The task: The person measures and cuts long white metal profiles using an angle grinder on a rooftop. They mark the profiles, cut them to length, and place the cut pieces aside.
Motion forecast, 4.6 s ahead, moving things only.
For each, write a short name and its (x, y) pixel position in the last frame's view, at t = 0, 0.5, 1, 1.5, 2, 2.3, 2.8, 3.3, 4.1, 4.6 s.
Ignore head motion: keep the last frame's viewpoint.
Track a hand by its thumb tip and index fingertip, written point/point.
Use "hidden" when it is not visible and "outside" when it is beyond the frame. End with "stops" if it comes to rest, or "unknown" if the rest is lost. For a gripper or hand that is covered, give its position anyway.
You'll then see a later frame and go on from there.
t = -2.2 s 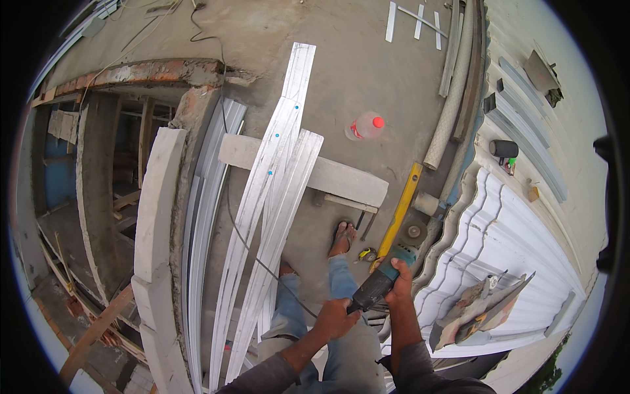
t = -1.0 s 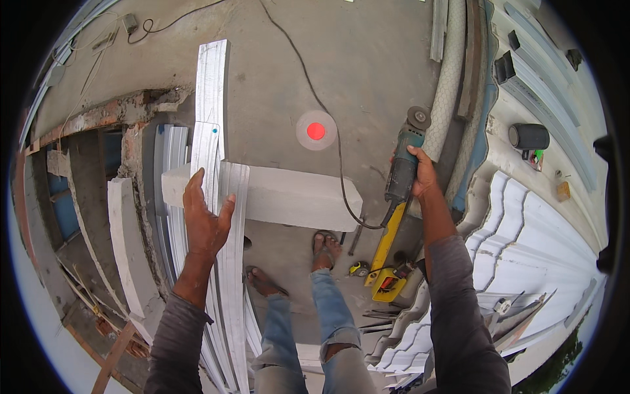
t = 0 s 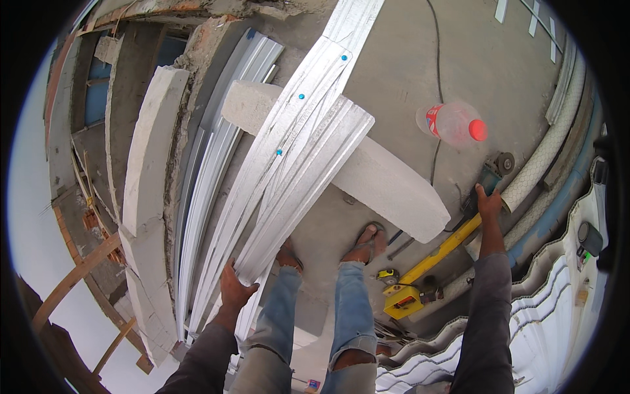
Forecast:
long white metal profile: (287, 205) (305, 226) (274, 270) (226, 289) (210, 272) (201, 236) (199, 204) (231, 191) (217, 194) (203, 204)
left hand: (256, 286)/(232, 260) (259, 290)/(238, 270) (253, 304)/(239, 287) (218, 316)/(201, 293) (205, 296)/(196, 274) (193, 269)/(189, 249) (185, 252)/(185, 242) (201, 243)/(196, 233) (197, 246)/(187, 233) (187, 254)/(170, 241)
right hand: (478, 186)/(491, 187) (392, 275)/(397, 265) (265, 280)/(246, 262) (235, 279)/(217, 261) (229, 238)/(208, 216) (210, 200)/(196, 188) (198, 173)/(199, 171) (221, 200)/(231, 194) (240, 138)/(250, 141) (232, 136)/(235, 132)

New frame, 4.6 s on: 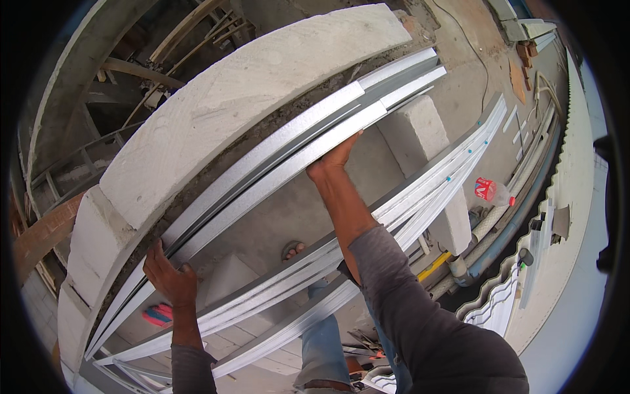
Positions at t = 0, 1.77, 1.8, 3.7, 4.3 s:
long white metal profile: (256, 191) (272, 150) (270, 150) (189, 297) (189, 297)
long white metal profile: hidden (322, 213) (320, 213) outside outside
long white metal profile: (241, 167) (256, 138) (254, 138) hidden hidden
left hand: (179, 266)/(158, 240) (201, 234)/(185, 195) (204, 237)/(184, 199) outside unknown
right hand: (363, 128)/(329, 119) (374, 202)/(371, 211) (373, 200)/(370, 209) unknown

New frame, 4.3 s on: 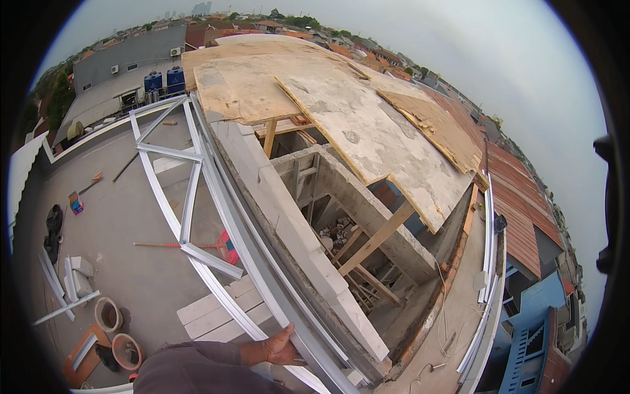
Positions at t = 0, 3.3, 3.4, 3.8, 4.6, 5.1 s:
long white metal profile: (300, 330) outside hidden outside (260, 333) (245, 312)

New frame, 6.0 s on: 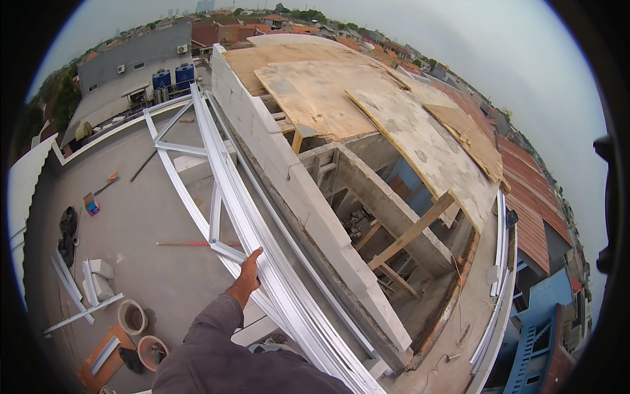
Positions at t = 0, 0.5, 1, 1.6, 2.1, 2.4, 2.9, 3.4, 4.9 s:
long white metal profile: (276, 281) (268, 265) (328, 345) (339, 346) (339, 351) (347, 356) (350, 355) (354, 359) (347, 361)
yellow tape measure: hidden hidden hidden hidden outside outside hidden hidden (338, 372)
left hand: (260, 249)/(267, 257) (251, 221)/(243, 236) (328, 337)/(339, 323) (336, 344)/(331, 331) (332, 339)/(332, 331) (339, 343)/(344, 342) (338, 347)/(346, 344) (344, 354)/(353, 348) (335, 379)/(340, 375)
right hand: outside outside/(369, 379) (354, 375)/(360, 368) outside outside outside outside (294, 393)/outside (330, 381)/(328, 379)

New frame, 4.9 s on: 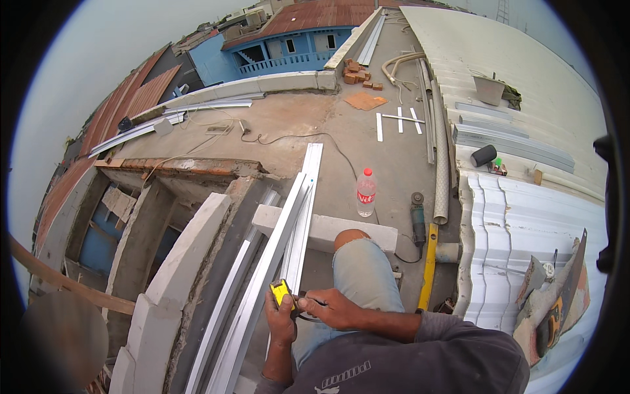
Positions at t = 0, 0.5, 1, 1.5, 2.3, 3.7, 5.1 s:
yellow tape measure: (282, 294) (267, 352) (229, 375) (237, 343) (233, 350) stops
black marker pen: (314, 299) (326, 269) (305, 194) (301, 196) (268, 227) (268, 239) (270, 230)
left hand: (293, 297)/(286, 287) (274, 359)/(265, 350) (236, 371)/(225, 375) (246, 336)/(236, 347) (242, 343)/(236, 355) stops
right hand: (303, 301)/(305, 300) (311, 277)/(313, 272) (295, 197)/(305, 196) (289, 201)/(299, 201) (264, 242)/(263, 224) (264, 250)/(269, 248) (264, 241)/(267, 241)

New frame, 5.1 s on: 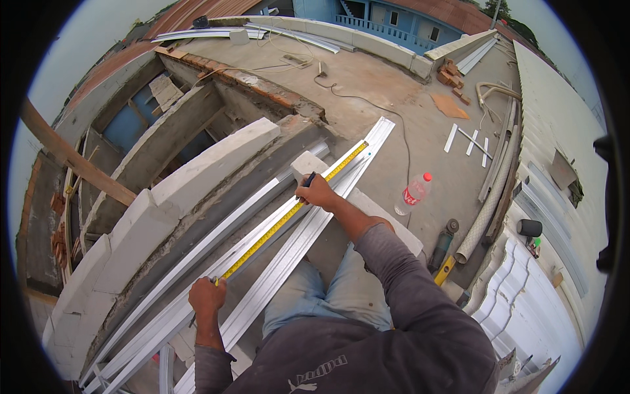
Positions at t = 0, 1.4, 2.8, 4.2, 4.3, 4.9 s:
teal and black angle grinder: (443, 244) (443, 244) (486, 197) (352, 218) stops
long white metal profile: (236, 271) (257, 236) (232, 270) stops
left hand: (224, 281)/(211, 285) (243, 263)/(232, 246) (426, 250)/(423, 219) (246, 264)/(245, 254) stops
right hand: (297, 190)/(299, 191) (383, 311)/(395, 312) (489, 200)/(493, 177) (334, 231)/(337, 218) stops

